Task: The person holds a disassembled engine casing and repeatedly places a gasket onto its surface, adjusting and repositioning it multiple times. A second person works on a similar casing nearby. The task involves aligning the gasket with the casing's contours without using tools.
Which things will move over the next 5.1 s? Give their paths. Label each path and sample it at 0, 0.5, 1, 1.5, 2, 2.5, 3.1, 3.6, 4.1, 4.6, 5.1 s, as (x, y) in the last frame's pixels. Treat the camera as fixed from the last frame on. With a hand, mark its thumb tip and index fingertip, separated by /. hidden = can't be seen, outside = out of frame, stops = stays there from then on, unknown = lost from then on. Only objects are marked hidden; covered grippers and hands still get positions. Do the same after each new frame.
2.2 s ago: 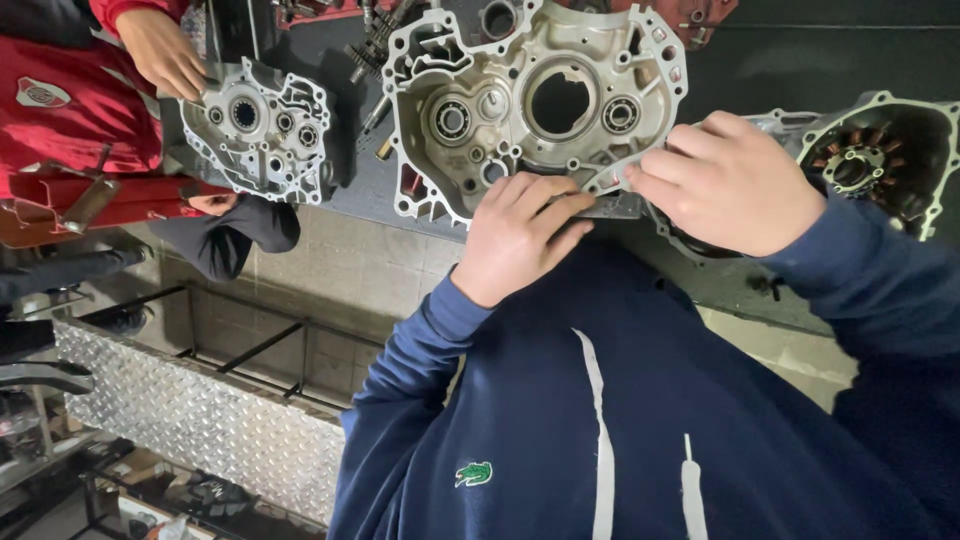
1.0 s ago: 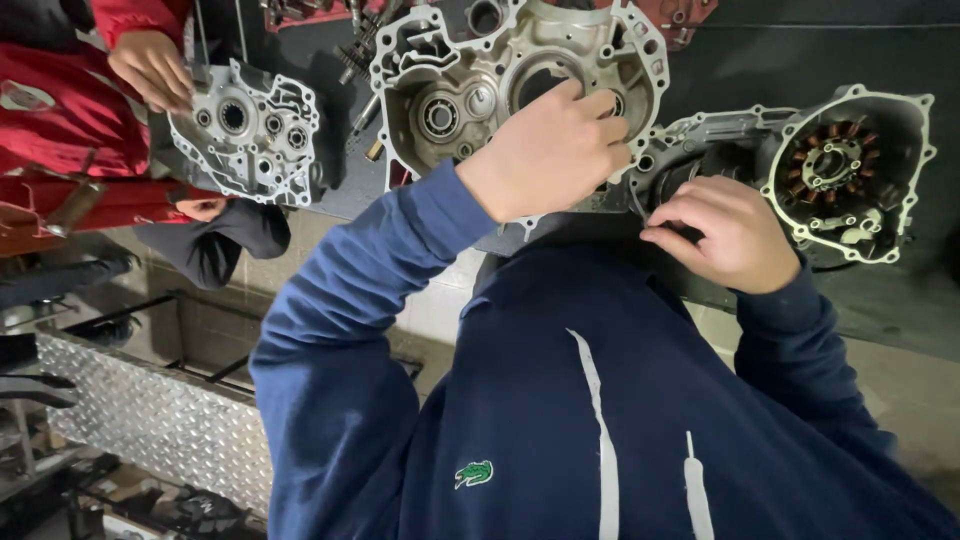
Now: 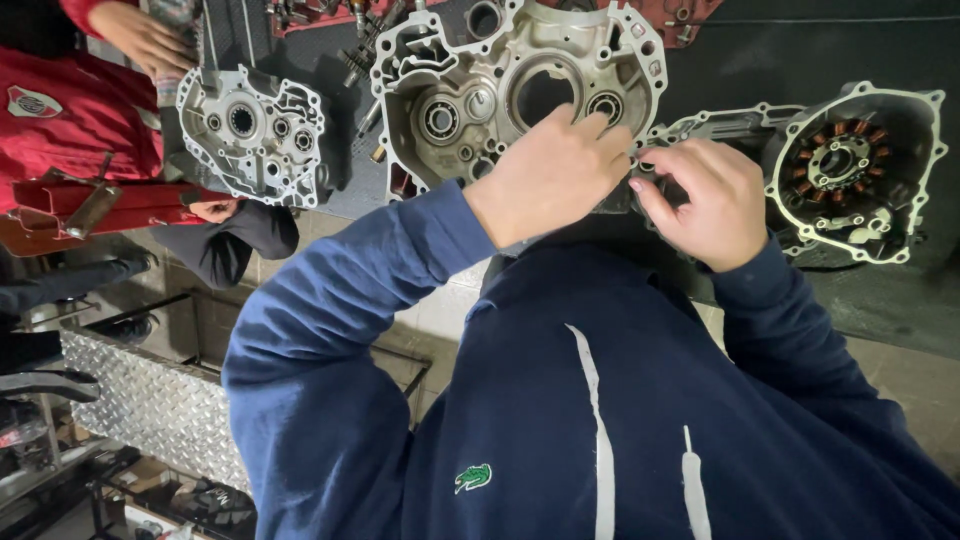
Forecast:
large silver engine casing half: (518, 105) (521, 106) (526, 104) (521, 107) (519, 109) (515, 109) (516, 109) (510, 108) (503, 111) (499, 115) (515, 107)
left hand: (604, 183)/(601, 174) (601, 170)/(607, 157) (562, 234)/(549, 218) (563, 249)/(563, 194) (545, 240)/(530, 192) (515, 232)/(506, 200) (540, 207)/(530, 206) (512, 190)/(504, 187) (530, 265)/(508, 262) (512, 237)/(491, 233) (540, 200)/(527, 197)
right hand: (636, 181)/(648, 161) (635, 181)/(647, 166) (621, 183)/(628, 177) (611, 200)/(610, 191) (581, 195)/(591, 188) (601, 205)/(603, 191) (586, 208)/(599, 183) (583, 206)/(597, 187) (536, 200)/(552, 196) (544, 200)/(554, 187) (629, 236)/(635, 232)

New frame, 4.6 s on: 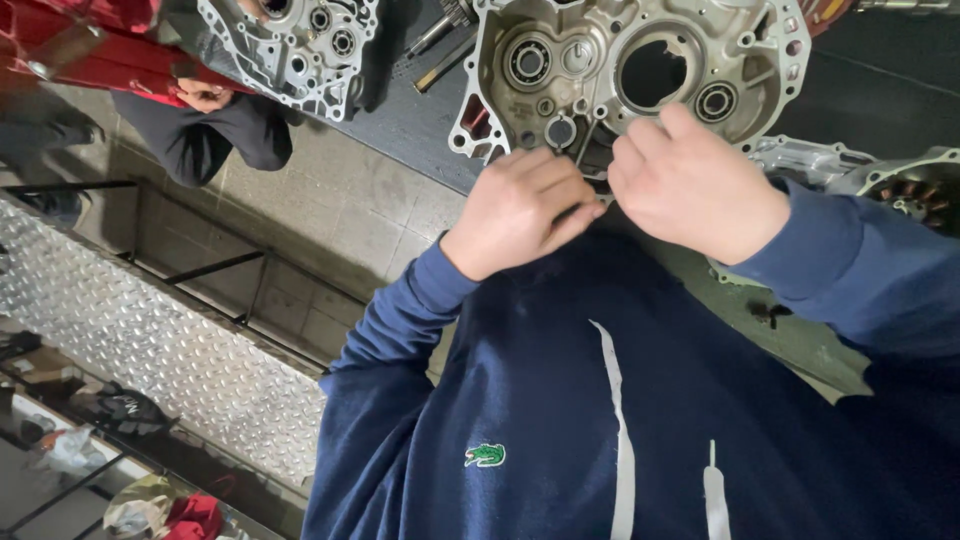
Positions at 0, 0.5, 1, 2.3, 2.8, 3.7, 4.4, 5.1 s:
large silver engine casing half: (626, 78) (636, 75) (639, 73) (643, 72) (639, 72) (638, 78) (633, 58) (677, 74)
left hand: (601, 212)/(578, 203) (628, 181)/(617, 175) (630, 181)/(628, 173) (638, 179)/(630, 176) (636, 184)/(626, 176) (600, 176)/(590, 174) (531, 236)/(513, 235) (667, 176)/(671, 161)
right hand: (636, 183)/(651, 172) (702, 241)/(712, 238) (664, 242)/(671, 233) (656, 241)/(660, 226) (655, 240)/(661, 228) (664, 186)/(669, 171) (665, 174)/(664, 147) (701, 259)/(712, 241)

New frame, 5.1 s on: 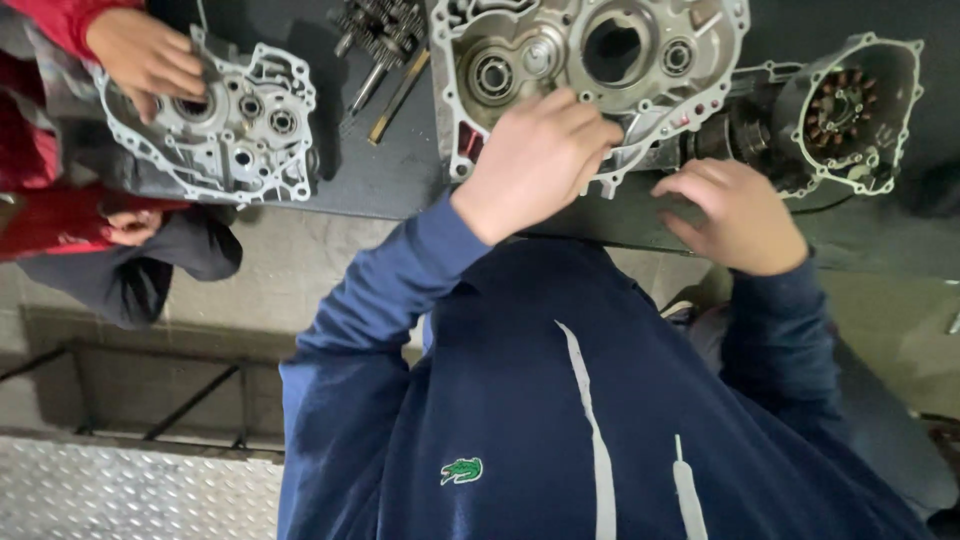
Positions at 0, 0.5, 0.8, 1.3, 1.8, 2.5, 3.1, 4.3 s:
large silver engine casing half: (585, 63) (583, 59) (579, 63) (579, 69) (581, 71) (606, 67) (619, 51) (554, 86)
left hand: (608, 155)/(607, 141) (637, 139)/(637, 137) (628, 146)/(629, 145) (621, 153)/(626, 155) (610, 162)/(609, 164) (532, 271)/(512, 262) (565, 224)/(530, 228) (442, 185)/(439, 175)
right hand: (663, 220)/(667, 201) (642, 166)/(673, 127) (644, 163)/(671, 132) (645, 155)/(671, 143) (647, 163)/(677, 145) (634, 181)/(649, 151) (605, 184)/(612, 180) (556, 227)/(565, 221)

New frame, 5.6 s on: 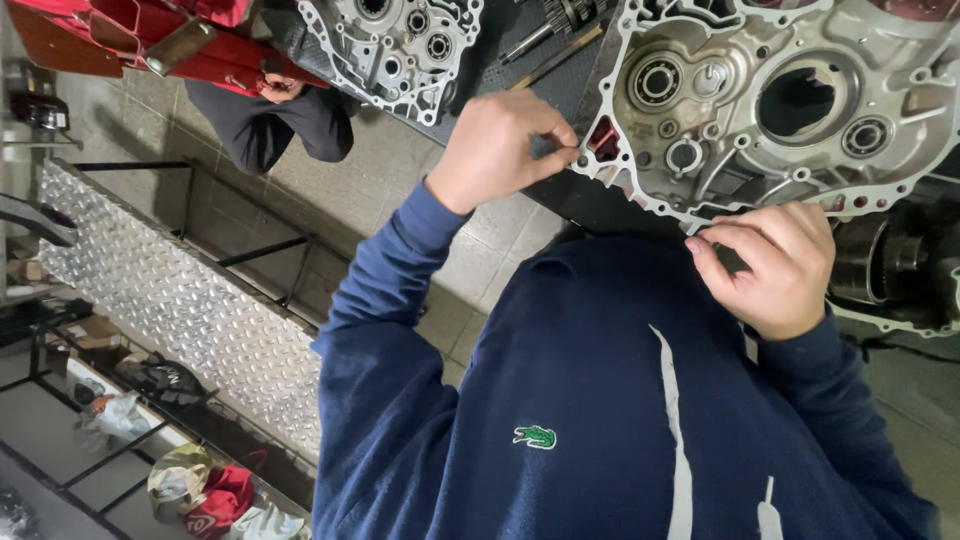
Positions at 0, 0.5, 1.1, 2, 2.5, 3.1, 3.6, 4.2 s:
large silver engine casing half: (766, 102) (769, 99) (788, 92) (778, 93) (774, 94) (787, 99) (801, 95) (797, 96)
left hand: (574, 147)/(565, 140) (580, 144)/(558, 142) (545, 170)/(549, 177) (603, 94)/(592, 94) outside (634, 26)/(629, 33) (640, 35)/(628, 31) (641, 31)/(623, 30)
right hand: (694, 239)/(713, 238) (698, 233)/(718, 240) (715, 227)/(732, 238) (704, 231)/(724, 233) (699, 239)/(716, 239) (711, 245)/(729, 242) (718, 247)/(741, 244) (717, 249)/(738, 245)

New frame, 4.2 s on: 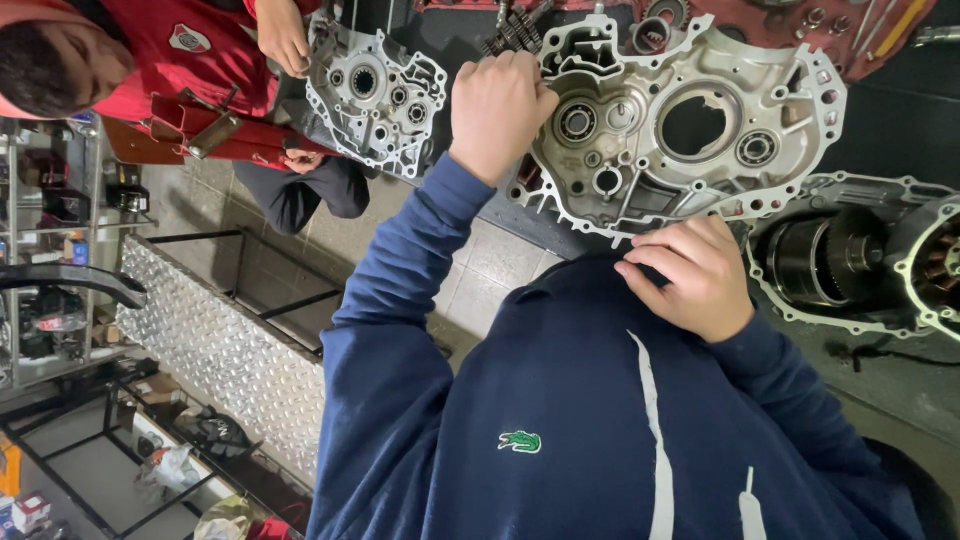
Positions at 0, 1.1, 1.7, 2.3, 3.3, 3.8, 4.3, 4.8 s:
large silver engine casing half: (669, 127) (632, 128) (641, 137) (649, 132) stops
left hand: (541, 85)/(525, 87) (491, 183)/(482, 176) (573, 87)/(583, 84) (575, 82)/(587, 75) (571, 87)/(588, 76) (573, 89)/(589, 78) (562, 91)/(580, 81) (560, 92)/(580, 82)
right hand: (623, 266)/(637, 261) (627, 87)/(617, 85) (646, 83)/(635, 77) stops

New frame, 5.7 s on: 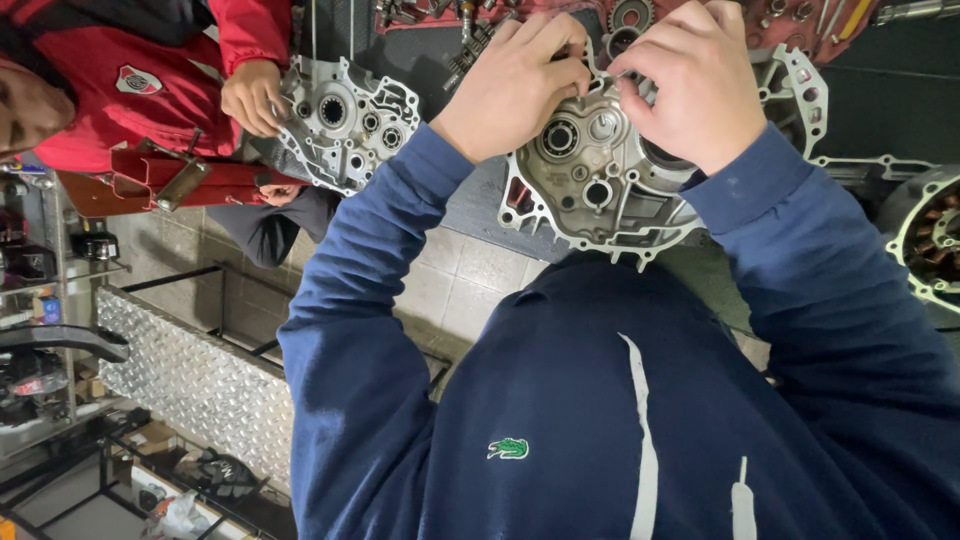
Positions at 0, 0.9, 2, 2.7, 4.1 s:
left hand: (575, 97)/(574, 95) (583, 96)/(582, 93) (553, 110)/(548, 89) (527, 147)/(509, 140) (576, 89)/(569, 91)
right hand: (638, 85)/(631, 83) (641, 87)/(630, 85) (639, 85)/(629, 85) (603, 91)/(610, 94) outside

